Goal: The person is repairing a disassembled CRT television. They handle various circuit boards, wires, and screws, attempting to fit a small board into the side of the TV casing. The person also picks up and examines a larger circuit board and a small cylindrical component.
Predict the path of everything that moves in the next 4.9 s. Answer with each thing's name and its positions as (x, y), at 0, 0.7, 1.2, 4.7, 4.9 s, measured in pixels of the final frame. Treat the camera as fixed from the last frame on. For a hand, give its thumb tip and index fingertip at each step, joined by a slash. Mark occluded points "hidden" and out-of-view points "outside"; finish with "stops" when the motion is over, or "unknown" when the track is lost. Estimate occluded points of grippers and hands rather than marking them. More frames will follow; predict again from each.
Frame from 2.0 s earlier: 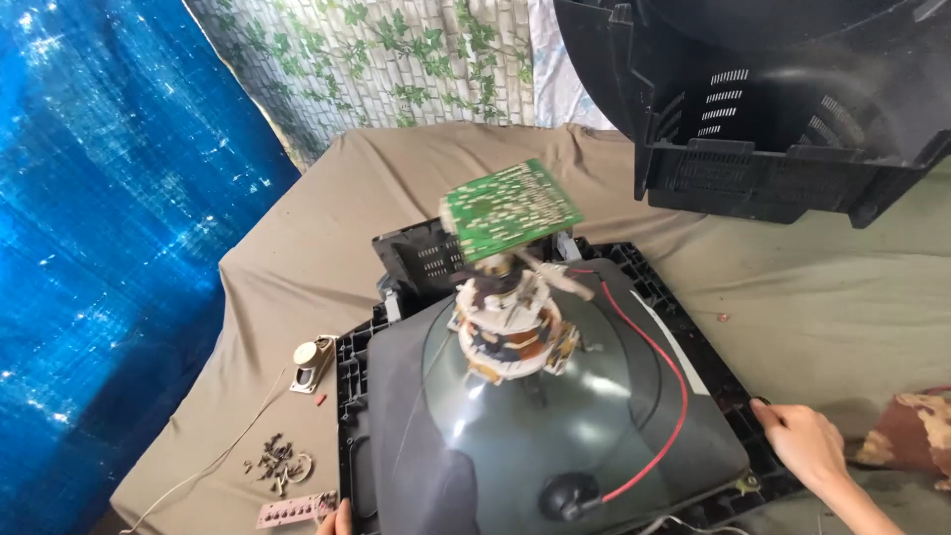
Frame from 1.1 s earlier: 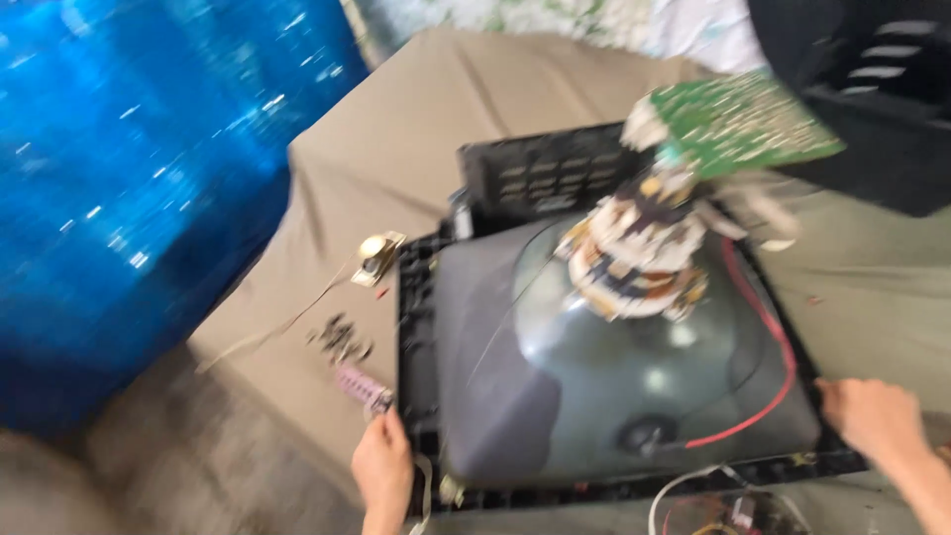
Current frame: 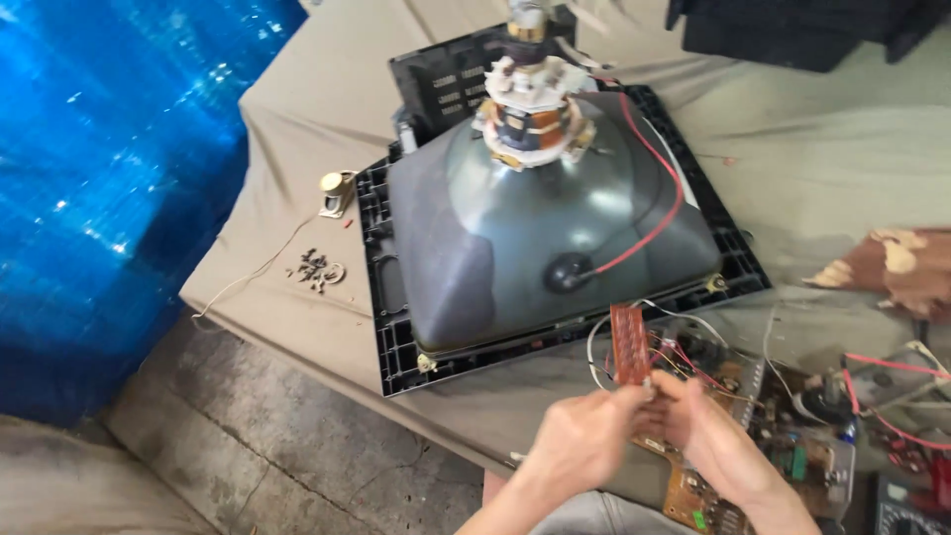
left hand: (633, 421)/(644, 391) (629, 405)/(633, 406) (660, 449)/(654, 450) (410, 182)/(409, 164) (421, 163)/(418, 145)

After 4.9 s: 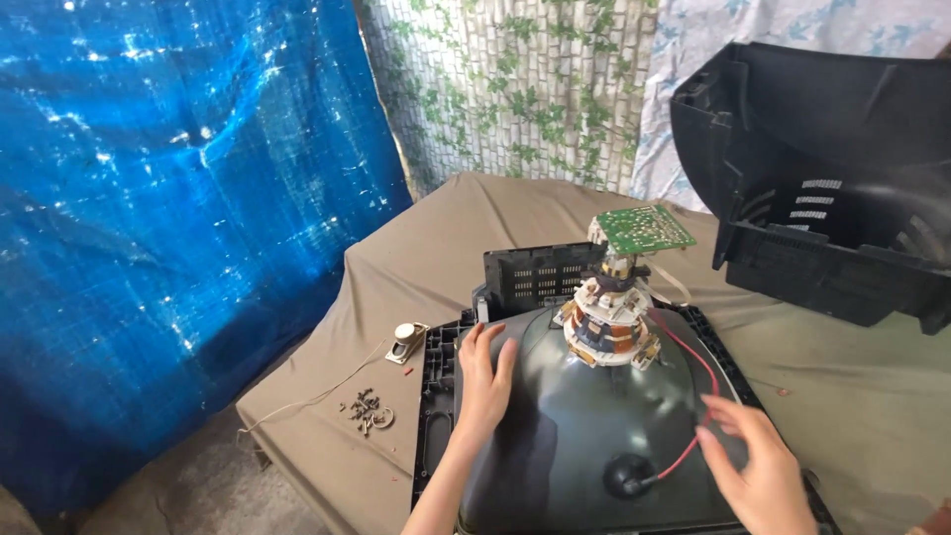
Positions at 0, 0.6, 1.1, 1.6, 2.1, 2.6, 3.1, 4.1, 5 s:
CRT picture tube in black front casing: (606, 409) (611, 406) (601, 396) (603, 405) (599, 408) (602, 401) (606, 412) (587, 414) (580, 431)
left hand: (509, 345)/(506, 329) (421, 453)/(415, 433) (422, 457)/(421, 439) (417, 462)/(418, 438) (418, 457)/(416, 439) (430, 454)/(428, 440) (432, 457)/(432, 442) (422, 455)/(419, 460) (418, 457)/(414, 470)
right hand: (704, 435)/(705, 402) (625, 372)/(660, 322) (598, 320)/(615, 287) (613, 330)/(618, 290) (629, 300)/(616, 282) (598, 308)/(592, 283) (619, 316)/(620, 282) (851, 508)/outside (832, 506)/outside

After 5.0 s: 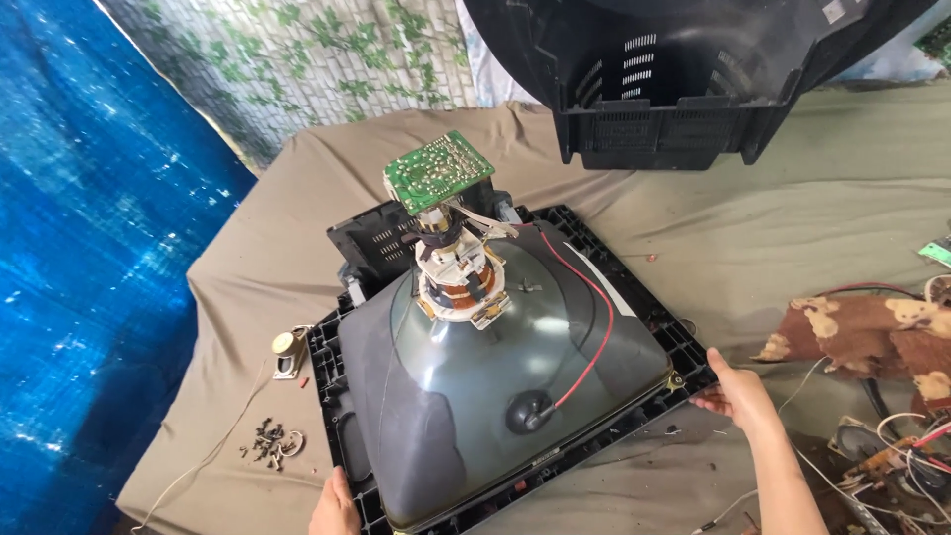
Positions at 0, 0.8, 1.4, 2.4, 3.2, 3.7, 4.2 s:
CRT picture tube in black front casing: (498, 364) (503, 362) (539, 360) (496, 356) (480, 350) (470, 356) (491, 336)
left hand: (340, 471)/(345, 482) (349, 468)/(351, 501) unknown
right hand: (706, 349)/(711, 374) (721, 343)/(724, 383) (734, 325)/(745, 356) (622, 353)/(647, 332) (597, 345)/(617, 310) (578, 331)/(587, 291) (607, 262)/(596, 233)

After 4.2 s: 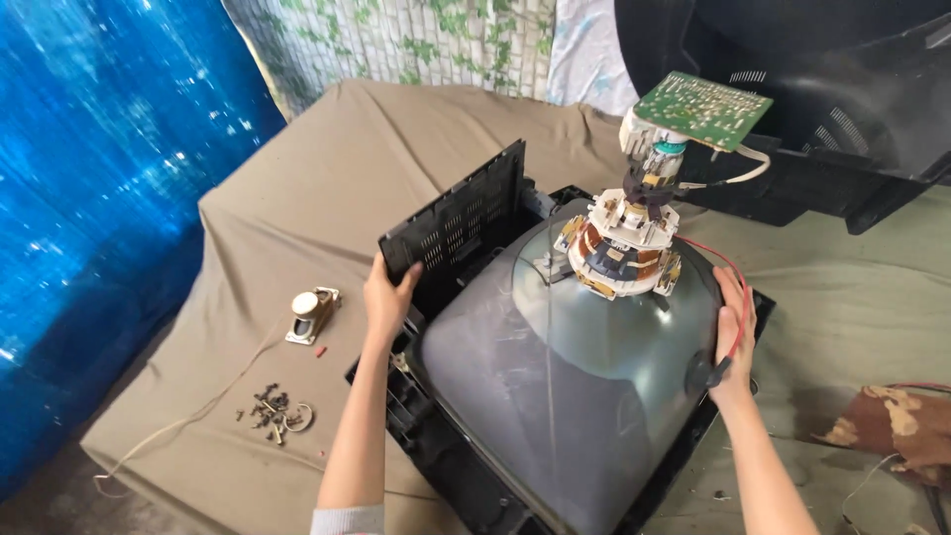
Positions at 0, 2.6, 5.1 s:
CRT picture tube in black front casing: (565, 357) (587, 374) (566, 365)
left hand: (419, 261)/(396, 253) (296, 419)/(257, 399) (372, 391)/(354, 379)
right hand: (728, 308)/(715, 272) (606, 253)/(644, 232) (735, 483)/(732, 461)

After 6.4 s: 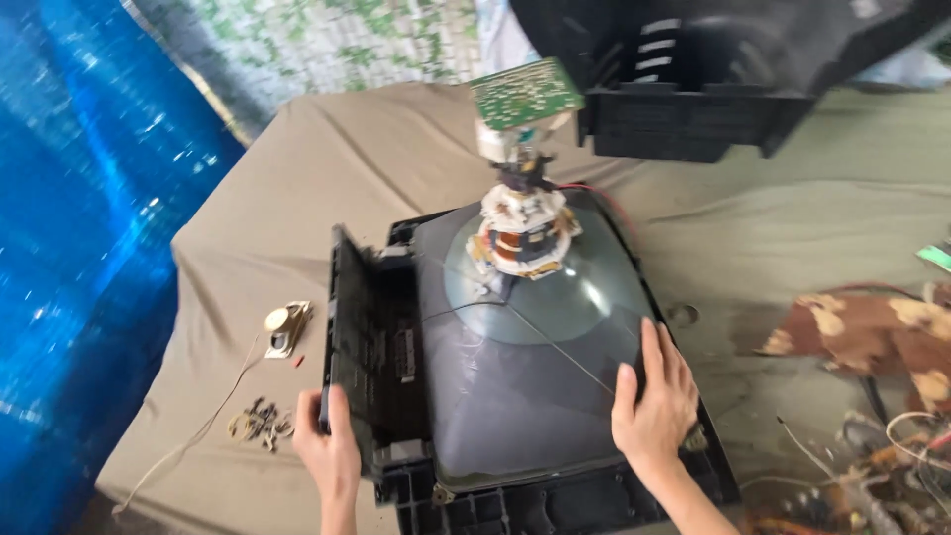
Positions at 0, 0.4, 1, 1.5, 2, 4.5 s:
CRT picture tube in black front casing: (528, 342) (545, 350) (544, 360) (503, 322) (488, 306) (493, 286)
left hand: (332, 391)/(339, 413) (367, 425)/(362, 436) (279, 476)/(316, 421) (307, 337)/(331, 359) (289, 331)/(335, 347) (302, 343)/(341, 368)
right hand: (627, 366)/(647, 323) (671, 359)/(676, 318) (658, 346)/(666, 310) (495, 248)/(542, 212) (481, 224)/(517, 181) unknown

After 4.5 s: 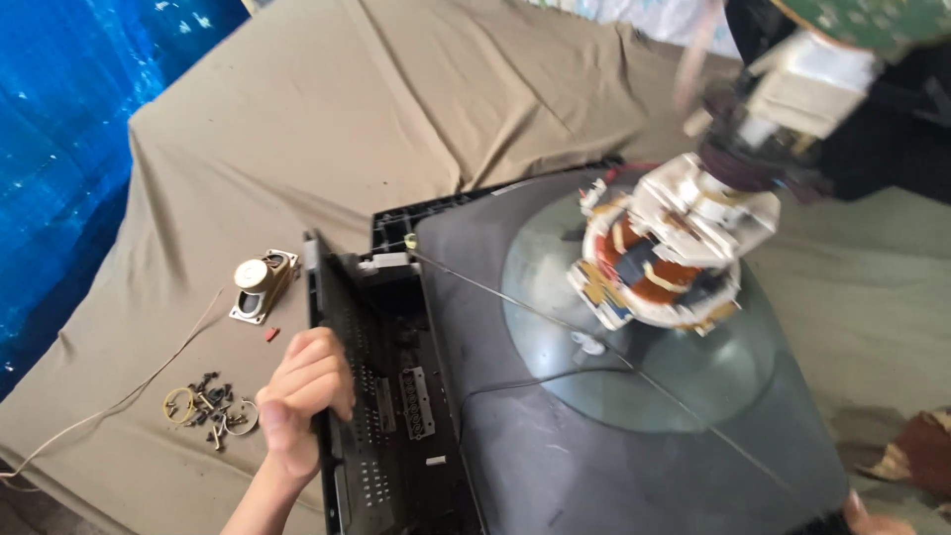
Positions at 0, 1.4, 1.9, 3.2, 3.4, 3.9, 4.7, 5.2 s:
CRT picture tube in black front casing: (609, 364) (676, 499) (612, 504) (572, 413) (566, 409) (664, 430) (620, 474) (626, 472)
left hand: (270, 414)/(333, 431) (258, 460)/(361, 473) (176, 509)/(316, 492) (291, 425)/(302, 495) (301, 433)/(301, 509) (347, 433)/(366, 512) (337, 255)/(347, 214) (329, 256)/(340, 268)

